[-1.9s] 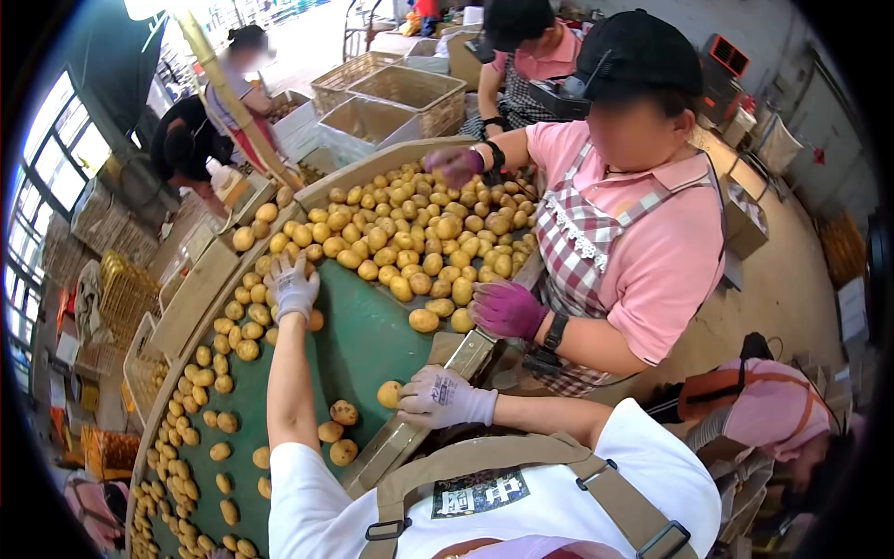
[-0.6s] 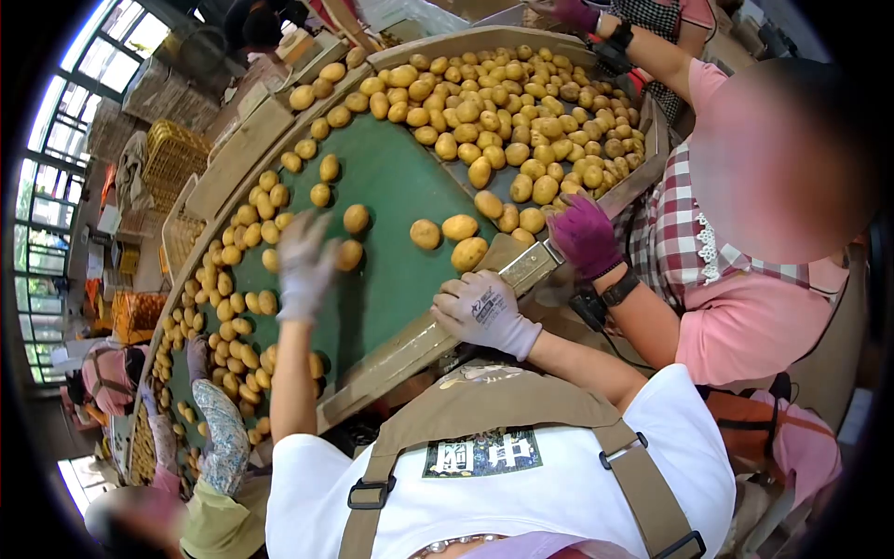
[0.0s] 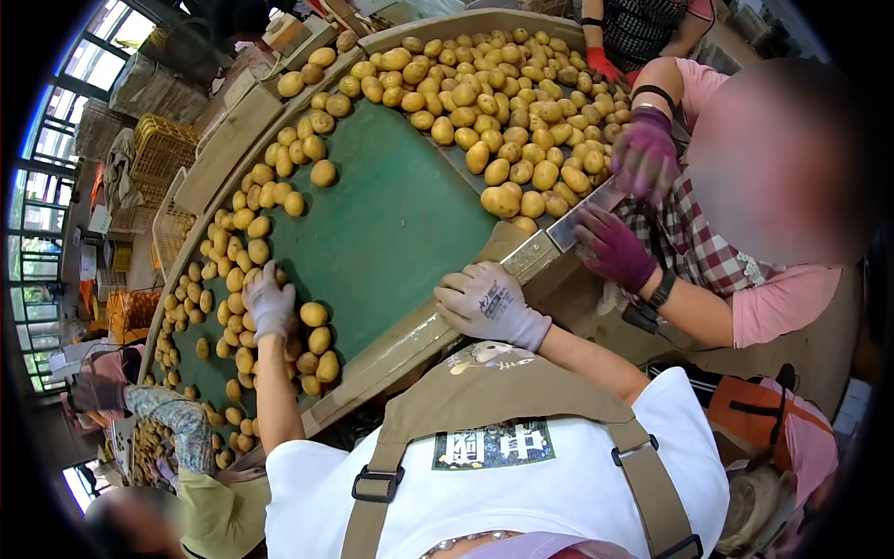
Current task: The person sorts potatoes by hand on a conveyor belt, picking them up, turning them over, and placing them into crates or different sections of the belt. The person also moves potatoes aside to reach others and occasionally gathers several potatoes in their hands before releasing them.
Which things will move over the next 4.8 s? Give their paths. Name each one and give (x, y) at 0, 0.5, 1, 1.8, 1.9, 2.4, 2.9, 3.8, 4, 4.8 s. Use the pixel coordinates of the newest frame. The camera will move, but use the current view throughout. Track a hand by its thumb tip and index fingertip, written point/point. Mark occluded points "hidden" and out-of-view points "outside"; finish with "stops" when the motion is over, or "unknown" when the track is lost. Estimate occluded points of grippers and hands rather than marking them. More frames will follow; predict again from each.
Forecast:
large round yellow potato: hidden hidden hidden hidden hidden hidden (565, 65) outside outside hidden
left hand: (286, 286)/(275, 262) (271, 311)/(251, 310) (329, 305)/(303, 282) (488, 267)/(474, 250) (488, 267)/(477, 246) (504, 219)/(478, 191) (530, 109)/(518, 88) (520, 105)/(509, 81) (518, 105)/(506, 82) (506, 79)/(492, 67)
right hand: (441, 307)/(450, 300) (449, 305)/(456, 296) (577, 49)/(574, 43) (649, 114)/(665, 108) (651, 106)/(665, 102) (635, 76)/(638, 62) (567, 64)/(564, 62) outside outside (483, 42)/(476, 37)

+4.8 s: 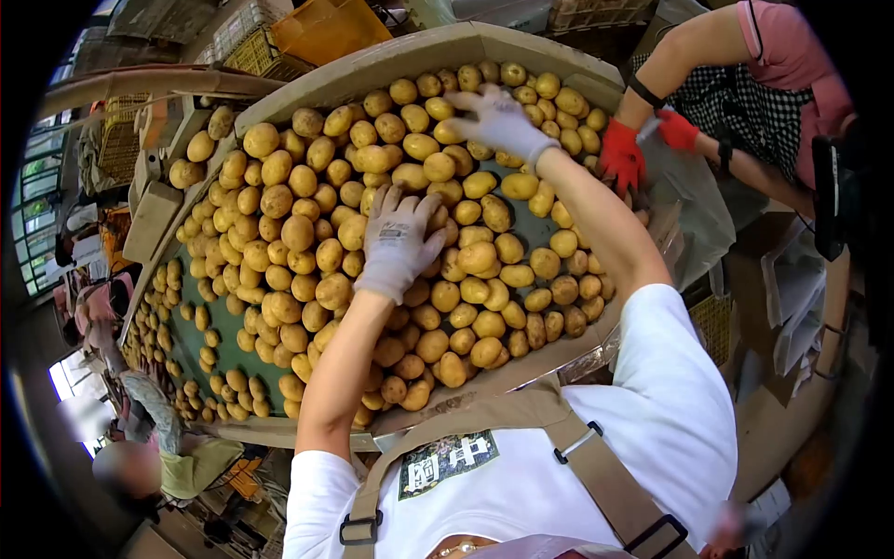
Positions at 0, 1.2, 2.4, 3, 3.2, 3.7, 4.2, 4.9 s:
left hand: (441, 233)/(435, 198) (433, 253)/(422, 223) (427, 253)/(408, 230) (417, 276)/(410, 248) (416, 279)/(407, 251) (424, 275)/(409, 250) (407, 287)/(392, 258) (397, 285)/(380, 263)
right hand: (450, 126)/(454, 98) (469, 162)/(477, 132) (492, 215)/(492, 187) (466, 308)/(449, 282) (593, 206)/(596, 210) (594, 205)/(600, 160) (432, 249)/(421, 200) (528, 306)/(523, 267)

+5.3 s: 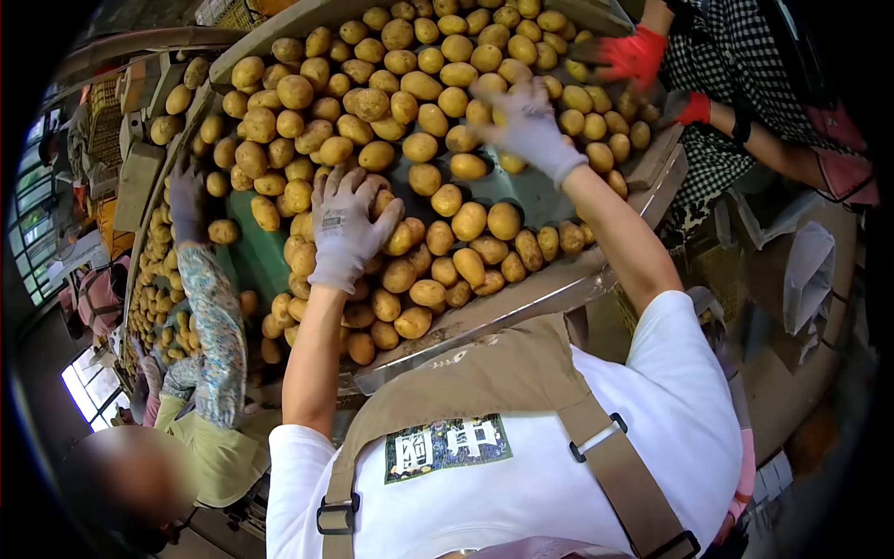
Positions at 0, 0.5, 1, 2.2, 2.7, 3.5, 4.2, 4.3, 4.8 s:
long blemished potato: hidden hidden hidden (413, 50) (380, 78) hidden hidden hidden hidden
left hand: (397, 204)/(378, 182) (395, 215)/(371, 197) (398, 214)/(374, 198) (396, 212)/(373, 194) (395, 213)/(371, 193) (396, 215)/(371, 192) (393, 225)/(369, 203) (388, 222)/(377, 204) (341, 207)/(332, 192)
right hand: (475, 125)/(480, 90) (440, 192)/(410, 150) (438, 124)/(435, 106) (398, 102)/(394, 65) (364, 99)/(350, 52) (443, 208)/(429, 159) (458, 173)/(438, 140) (473, 77)/(464, 33) (413, 52)/(432, 16)

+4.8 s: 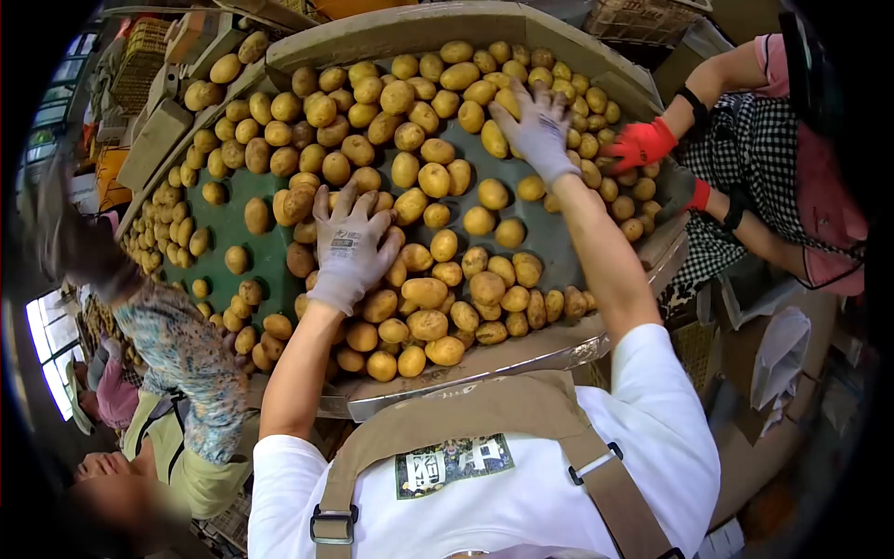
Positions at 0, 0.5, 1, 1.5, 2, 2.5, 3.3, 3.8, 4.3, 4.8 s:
small yellow potato: hidden hidden hidden hidden (575, 156) (576, 192) (559, 195) hidden hidden hidden
oval yellow potato: hidden hidden hidden hidden hidden hidden (513, 235) (452, 172) hidden hidden
left hand: (394, 232)/(387, 216) (406, 253)/(404, 227) (406, 259)/(406, 238) (406, 256)/(404, 236) (405, 257)/(401, 238) (411, 257)/(408, 237) (397, 268)/(391, 239) (403, 273)/(395, 243) (391, 287)/(386, 251) (388, 290)/(376, 253)
right hand: (490, 107)/(512, 77) (485, 331)/(476, 275) (533, 277)/(553, 233) (528, 160)/(527, 139) (561, 172)/(572, 150) (586, 203)/(574, 164) (583, 181)/(560, 188) (461, 206)/(419, 203) (461, 264)/(445, 223) (468, 143)/(479, 101)

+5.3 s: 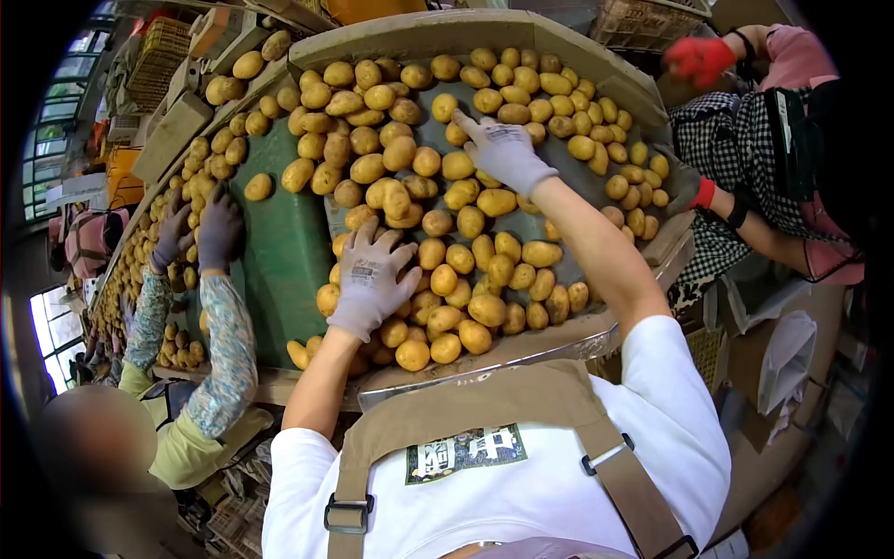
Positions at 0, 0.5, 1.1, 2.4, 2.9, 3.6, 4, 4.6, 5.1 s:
small brownish potato: (458, 133) outside hidden hidden hidden hidden hidden hidden hidden
oblong brownish potato: hidden hidden hidden hidden hidden hidden (615, 190) (529, 293) hidden
large golden-brown potato: hidden hidden hidden hidden hidden hidden hidden (454, 287) (269, 378)
left hand: (415, 271)/(412, 249) (413, 272)/(410, 251) (432, 273)/(426, 258) (496, 342)/(516, 314) (420, 202)/(414, 165) (399, 306)/(410, 265) (394, 308)/(408, 272) (473, 314)/(479, 299) (365, 302)/(294, 323)
right hand: (477, 143)/(462, 118) (532, 13)/outside (500, 301)/(487, 266) (528, 239)/(525, 217) (464, 147)/(465, 111) (608, 238)/(613, 201) (600, 226)/(611, 188) (517, 312)/(526, 274) (505, 184)/(512, 125)

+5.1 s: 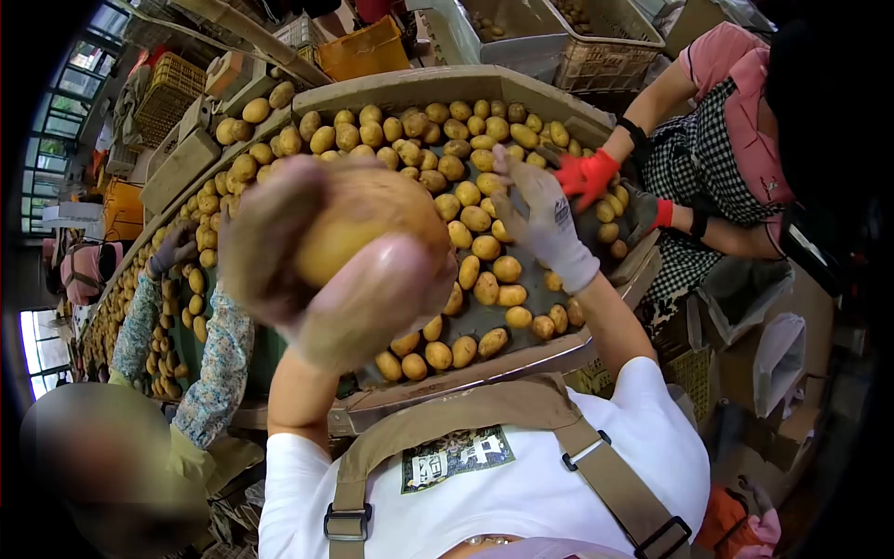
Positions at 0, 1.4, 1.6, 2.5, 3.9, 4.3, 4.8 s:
small spotted potato: hidden (538, 323) (565, 281) hidden hidden hidden hidden
left hand: (433, 197)/(438, 139) (504, 341)/(506, 315) (520, 334)/(539, 332) (391, 220)/(383, 184) (417, 290)/(417, 264) (414, 296)/(412, 271) (431, 330)/(430, 312)
right hand: (496, 194)/(499, 148) (538, 335)/(529, 316) (567, 279)/(547, 264) (455, 116)/(466, 82) (463, 203)/(466, 185) (480, 213)/(482, 194) (454, 95)/(459, 68)

